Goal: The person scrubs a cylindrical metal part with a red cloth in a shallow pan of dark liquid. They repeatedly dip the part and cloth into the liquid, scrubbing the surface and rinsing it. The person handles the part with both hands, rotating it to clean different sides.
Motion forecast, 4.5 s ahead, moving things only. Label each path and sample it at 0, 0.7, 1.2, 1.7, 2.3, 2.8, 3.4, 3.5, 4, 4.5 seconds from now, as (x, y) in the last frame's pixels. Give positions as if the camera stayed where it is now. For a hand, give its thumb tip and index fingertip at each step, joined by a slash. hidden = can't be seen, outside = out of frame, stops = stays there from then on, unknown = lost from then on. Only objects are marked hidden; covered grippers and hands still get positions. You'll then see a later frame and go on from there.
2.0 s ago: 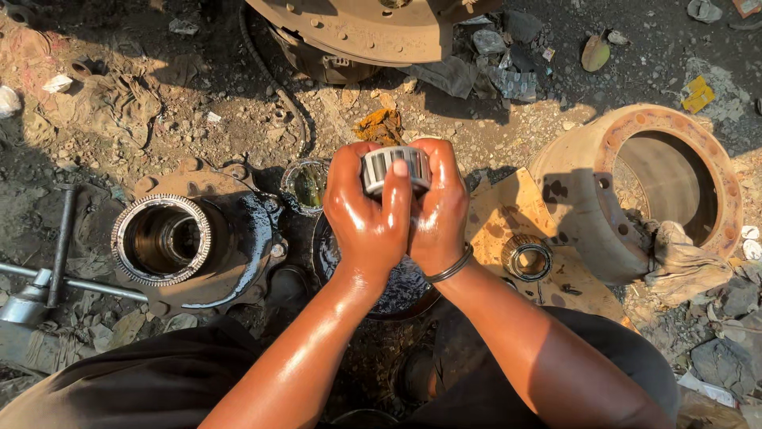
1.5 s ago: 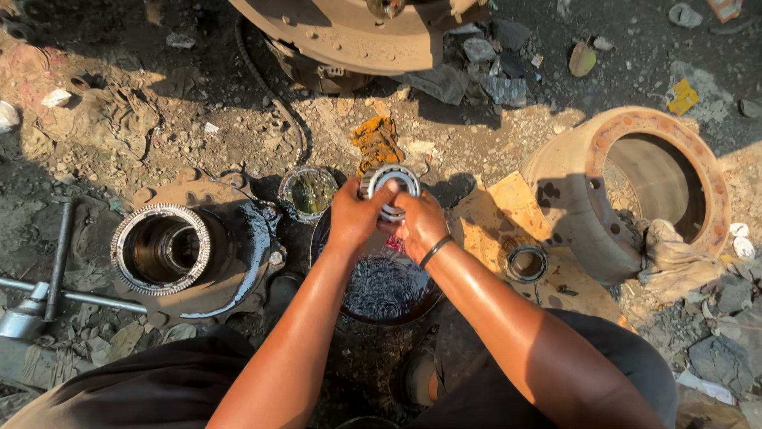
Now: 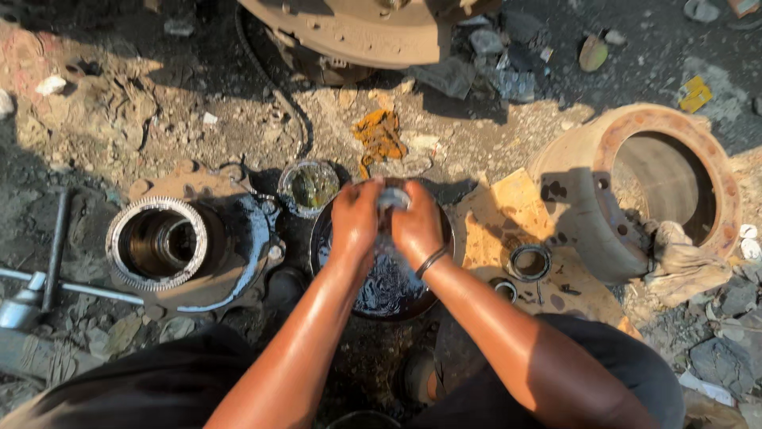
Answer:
silver tapered roller bearing: (392, 200) (410, 158) (651, 320) (585, 340) hidden hidden hidden hidden hidden hidden
greasy cylindrical roller bearing: (529, 261) (529, 261) (529, 261) (529, 261) (529, 261) (513, 256) (418, 221) (377, 221) (334, 251) (342, 256)
left hand: (378, 168)/(378, 178) (318, 151)/(336, 165) (331, 187)/(326, 194) (347, 233)/(333, 230) (357, 258)/(342, 259) (348, 263)/(334, 263) (424, 253)/(399, 215) (398, 244)/(380, 217) (347, 257)/(337, 250) (354, 258)/(334, 253)
right hand: (396, 200)/(394, 178) (417, 169)/(440, 133) (633, 323)/(654, 314) (594, 346)/(610, 343) (560, 277)/(564, 263) (516, 237)/(513, 228) (443, 214)/(417, 193) (397, 220)/(374, 197) (393, 254)/(383, 232) (381, 255)/(379, 241)

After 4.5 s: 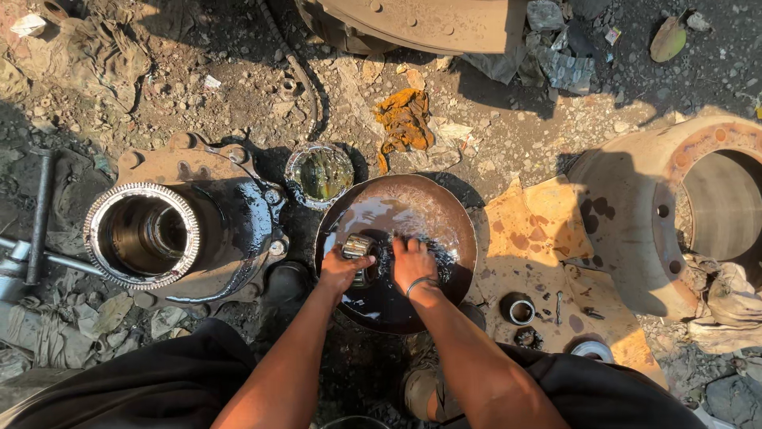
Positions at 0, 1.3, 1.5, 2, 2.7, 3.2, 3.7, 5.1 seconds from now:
left hand: (373, 259)/(350, 246) (370, 260)/(342, 231) (371, 260)/(341, 232) (371, 260)/(343, 233) (370, 261)/(341, 235) (374, 257)/(343, 231) (367, 249)/(346, 226) (353, 242)/(342, 228)
right hand: (402, 256)/(400, 239) (382, 238)/(393, 238) (373, 248)/(377, 239) (380, 246)/(376, 241) (377, 239)/(381, 237) (374, 240)/(376, 239) (374, 241)/(371, 239) (361, 264)/(358, 259)

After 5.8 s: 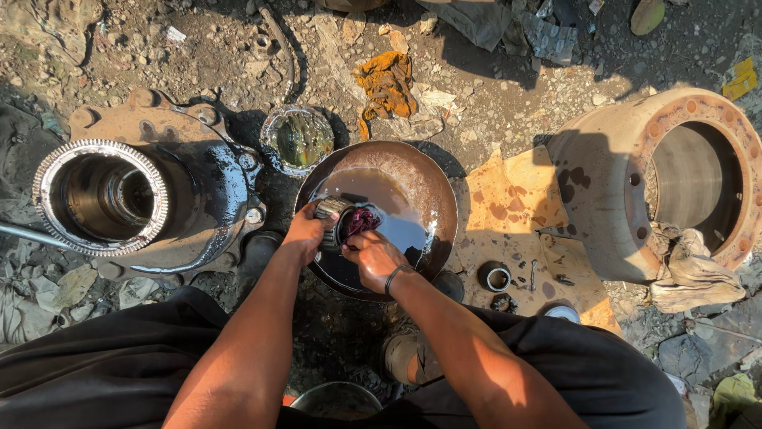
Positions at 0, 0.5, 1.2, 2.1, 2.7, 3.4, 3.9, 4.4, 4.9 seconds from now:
red cloth: (361, 222) (362, 220) hidden hidden hidden hidden (356, 209) (352, 208) (344, 221)
right hand: (365, 263)/(344, 253) (357, 250)/(347, 248) (345, 244)/(362, 224) (354, 245)/(362, 241) (355, 242)/(360, 238) (363, 232)/(365, 229) (360, 209)/(360, 207) (354, 206)/(355, 204) (337, 225)/(343, 231)

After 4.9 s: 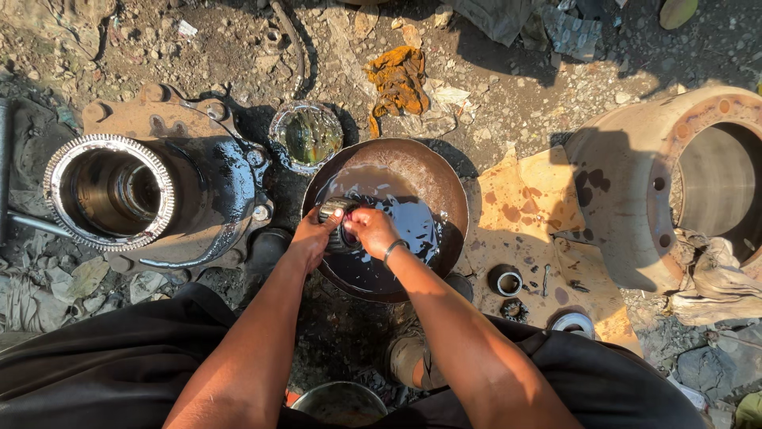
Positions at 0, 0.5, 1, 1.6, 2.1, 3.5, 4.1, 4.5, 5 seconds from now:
greasy cylindrical roller bearing: (338, 222) (349, 220) (355, 217) (363, 218) (369, 218) (365, 220) (359, 218) (357, 218) (364, 226)
red cloth: (350, 219) (405, 193) (393, 205) (349, 215) (384, 206) hidden (352, 204) (361, 197) (397, 197)
left hand: (341, 213)/(328, 206) (357, 213)/(328, 203) (369, 238)/(338, 217) (375, 224)/(362, 222) (372, 244)/(353, 227) (369, 240)/(360, 227) (367, 229)/(364, 215) (373, 231)/(361, 213) (373, 237)/(348, 226)
right hand: (343, 224)/(349, 230) (400, 227)/(392, 198) (409, 214)/(410, 188) (354, 222)/(360, 216) (382, 211)/(382, 205) (405, 226)/(404, 205) (370, 216)/(369, 202) (367, 213)/(366, 198) (399, 225)/(404, 208)

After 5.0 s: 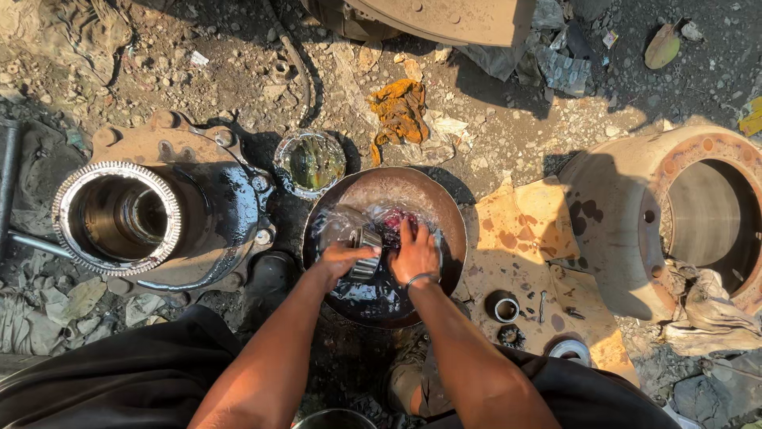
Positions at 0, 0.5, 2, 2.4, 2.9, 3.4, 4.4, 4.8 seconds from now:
greasy cylindrical roller bearing: (366, 251) (367, 243) (354, 237) (358, 238) (358, 237) (348, 239) (376, 241) (369, 243)
red cloth: (398, 223) (417, 231) hidden hidden (373, 248) (386, 240) (414, 223) (397, 226)
left hand: (375, 262)/(349, 251) (369, 256)/(350, 242) (373, 244)/(348, 232) (377, 248)/(358, 237) (375, 245)/(360, 234) (358, 234)/(349, 234) (373, 267)/(351, 242) (370, 236)/(339, 230)
right hand: (400, 251)/(404, 234) (410, 254)/(407, 231) (399, 250)/(408, 222) (397, 253)/(399, 236) (378, 238)/(371, 244) (352, 279)/(358, 253) (409, 231)/(417, 222) (401, 251)/(401, 234)

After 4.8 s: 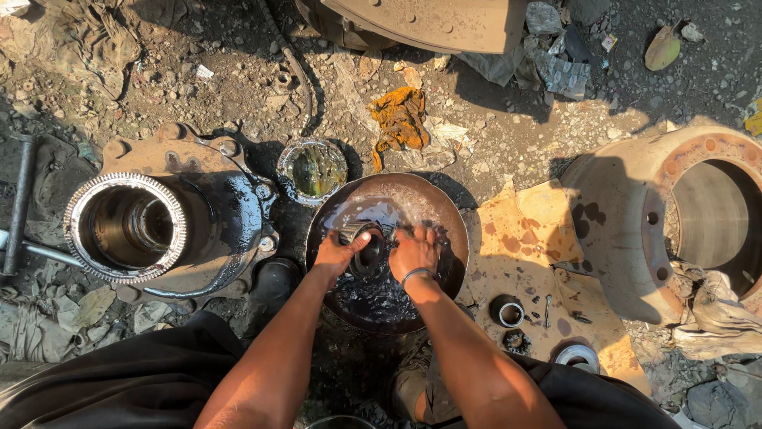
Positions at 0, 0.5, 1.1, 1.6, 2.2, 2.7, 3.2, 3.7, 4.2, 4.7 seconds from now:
red cloth: (396, 228) (376, 232) hidden hidden hidden hidden hidden hidden (391, 247) (385, 238)
left hand: (368, 238)/(339, 233) (362, 223)/(338, 223) (370, 259)/(347, 234) (382, 266)/(372, 239) (384, 262)/(365, 237) (381, 267)/(368, 237) (388, 260)/(357, 247) (381, 263)/(350, 238) (372, 271)/(351, 227) (373, 268)/(357, 228)
right hand: (400, 252)/(400, 236) (365, 237)/(367, 237) (404, 254)/(407, 226) (370, 242)/(377, 245) (380, 239)/(382, 238) (375, 238)/(373, 231) (404, 261)/(406, 244) (395, 267)/(403, 246) (389, 251)/(389, 240) (386, 237)/(387, 226)

